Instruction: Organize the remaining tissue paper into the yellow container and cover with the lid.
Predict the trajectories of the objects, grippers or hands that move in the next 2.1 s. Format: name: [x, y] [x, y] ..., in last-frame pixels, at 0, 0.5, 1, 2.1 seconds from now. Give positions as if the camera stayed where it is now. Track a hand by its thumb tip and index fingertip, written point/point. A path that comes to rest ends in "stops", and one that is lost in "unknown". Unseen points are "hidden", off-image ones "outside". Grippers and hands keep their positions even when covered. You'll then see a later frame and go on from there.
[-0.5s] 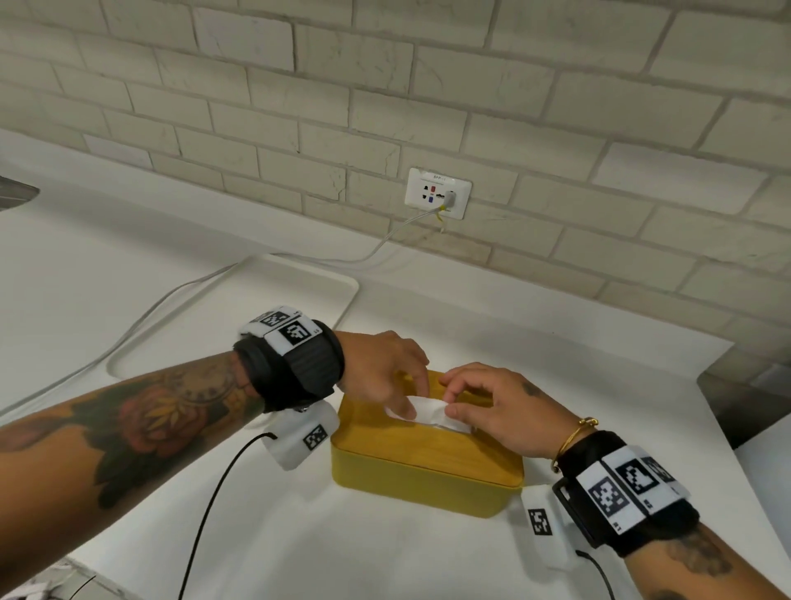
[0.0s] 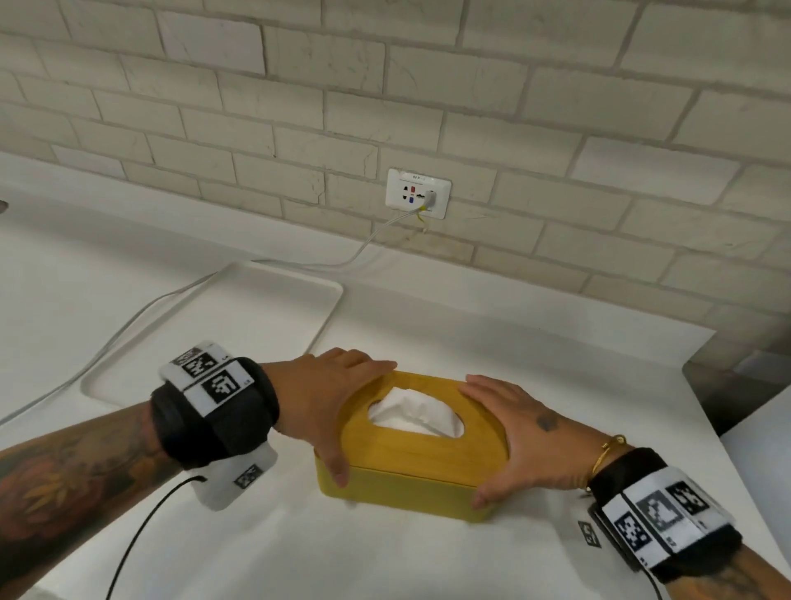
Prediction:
yellow tissue box with wooden lid: [414, 445] [396, 388] [403, 353] [407, 352]
left hand: [343, 483]/[395, 367] [374, 425]/[364, 377] [364, 381]/[367, 343] [364, 379]/[370, 345]
right hand: [470, 507]/[456, 381] [423, 442]/[433, 401] [422, 387]/[435, 377] [450, 388]/[455, 366]

